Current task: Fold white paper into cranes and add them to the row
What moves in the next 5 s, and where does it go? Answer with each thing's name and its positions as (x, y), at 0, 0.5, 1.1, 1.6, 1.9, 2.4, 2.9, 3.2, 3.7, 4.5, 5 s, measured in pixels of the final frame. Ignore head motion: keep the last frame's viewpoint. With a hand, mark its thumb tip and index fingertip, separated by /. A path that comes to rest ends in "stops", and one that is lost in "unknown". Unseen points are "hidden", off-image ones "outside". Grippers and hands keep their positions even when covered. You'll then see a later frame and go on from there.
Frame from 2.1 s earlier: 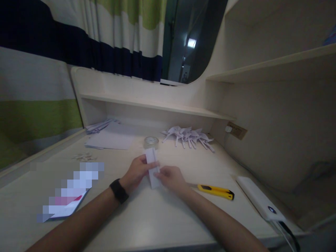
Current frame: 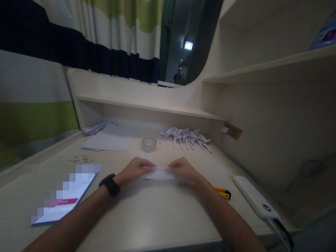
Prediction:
left hand: (156, 169)/(158, 169) (157, 168)/(158, 171) (156, 166)/(158, 166) (157, 169)/(157, 169) (157, 166)/(157, 170) (155, 168)/(156, 169) (158, 168)/(157, 172) (157, 165)/(156, 172) (155, 168)/(156, 168) (155, 166)/(153, 172) (155, 162)/(154, 167)
right hand: (167, 171)/(168, 173) (169, 167)/(167, 168) (170, 166)/(168, 164) (168, 167)/(166, 168) (168, 167)/(167, 167) (167, 167)/(169, 172) (168, 166)/(169, 170) (168, 166)/(169, 170) (168, 170)/(167, 169) (168, 167)/(169, 168) (170, 162)/(167, 164)

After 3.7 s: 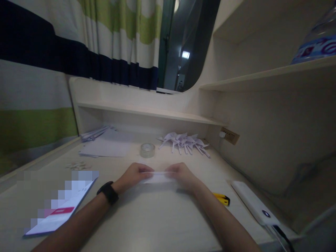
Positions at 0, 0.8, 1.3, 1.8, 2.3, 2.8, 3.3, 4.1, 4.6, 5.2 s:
right hand: (166, 176)/(166, 174) (167, 173)/(167, 173) (168, 168)/(165, 169) (170, 166)/(165, 168) (169, 170)/(166, 169) (167, 173)/(164, 169) (164, 174)/(162, 173) (165, 170)/(164, 173) (163, 172)/(161, 175) (163, 174)/(161, 176)

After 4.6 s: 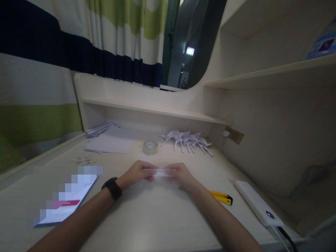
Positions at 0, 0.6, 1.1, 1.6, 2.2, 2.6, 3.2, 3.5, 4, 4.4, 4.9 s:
left hand: (158, 172)/(160, 171) (159, 173)/(160, 174) (157, 172)/(160, 170) (158, 171)/(159, 171) (158, 174)/(158, 173) (158, 174)/(159, 174) (159, 174)/(157, 178) (159, 174)/(158, 176) (157, 174)/(161, 173) (157, 173)/(158, 172) (159, 174)/(162, 175)

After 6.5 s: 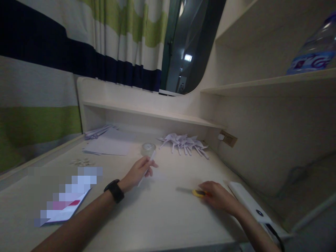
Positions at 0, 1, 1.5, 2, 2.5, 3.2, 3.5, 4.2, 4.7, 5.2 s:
white paper strip: (148, 167) (155, 166) (144, 153) (140, 146) (141, 146) (138, 145) (136, 142) stops
yellow utility knife: (201, 194) (209, 193) (209, 193) (198, 189) (183, 169) (151, 141) (148, 138) (145, 140) stops
left hand: (154, 160)/(154, 165) (157, 162)/(158, 171) (147, 151)/(147, 157) (141, 150)/(142, 148) (139, 149)/(140, 149) (139, 148)/(138, 148) (137, 146)/(137, 146) (136, 146)/(136, 147) stops
right hand: (205, 199)/(201, 195) (169, 163)/(168, 157) (202, 188)/(198, 183) (208, 200)/(197, 191) (198, 187)/(191, 185) (157, 151)/(162, 148) (156, 150)/(155, 148) (155, 152)/(152, 148) (151, 149)/(149, 148) (150, 150)/(149, 149)

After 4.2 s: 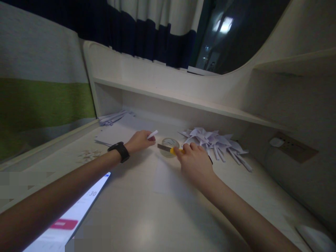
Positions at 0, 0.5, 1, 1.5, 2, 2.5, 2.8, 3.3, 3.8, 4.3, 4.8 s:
white paper strip: (151, 136) (153, 137) (154, 137) (154, 137) (149, 132) (144, 132) (143, 131) (134, 123) (162, 148) (168, 192) (175, 198)
yellow utility knife: (178, 152) (176, 150) (175, 150) (174, 149) (174, 137) (182, 142) (180, 142) (193, 147) (213, 177) (228, 190) (228, 190)
left hand: (154, 142)/(154, 142) (155, 141)/(153, 143) (156, 140)/(152, 143) (155, 140)/(152, 143) (153, 139)/(151, 140) (149, 138)/(147, 140) (147, 137)/(146, 138) (143, 128)/(141, 129) (171, 155)/(167, 158) (164, 201)/(164, 200) (172, 207)/(171, 204)
right hand: (181, 157)/(176, 150) (176, 153)/(173, 149) (174, 153)/(172, 150) (172, 152)/(171, 149) (174, 142)/(176, 137) (179, 143)/(179, 144) (176, 142)/(174, 144) (191, 150)/(188, 152) (211, 176)/(209, 172) (192, 169)/(188, 163) (167, 151)/(163, 150)

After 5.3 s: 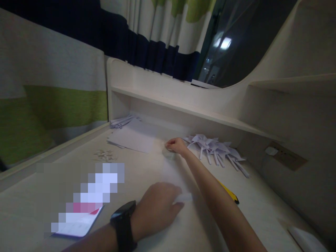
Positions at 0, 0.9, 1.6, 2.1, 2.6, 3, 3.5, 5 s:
white paper strip: (182, 199) (172, 177) (182, 189) (177, 189) (186, 209) (192, 208) (192, 197) (191, 196)
left hand: (182, 204)/(178, 204) (178, 183)/(178, 184) (198, 204)/(195, 201) (195, 201)/(192, 195) (197, 220)/(192, 225) (201, 219)/(195, 220) (195, 199)/(192, 203) (191, 197)/(192, 201)
right hand: (166, 145)/(166, 147) (182, 152)/(180, 153) (192, 196)/(193, 198) (195, 195)/(195, 198) (207, 210)/(208, 214) (204, 198)/(203, 198) (202, 194)/(205, 197) (196, 199)/(198, 177)

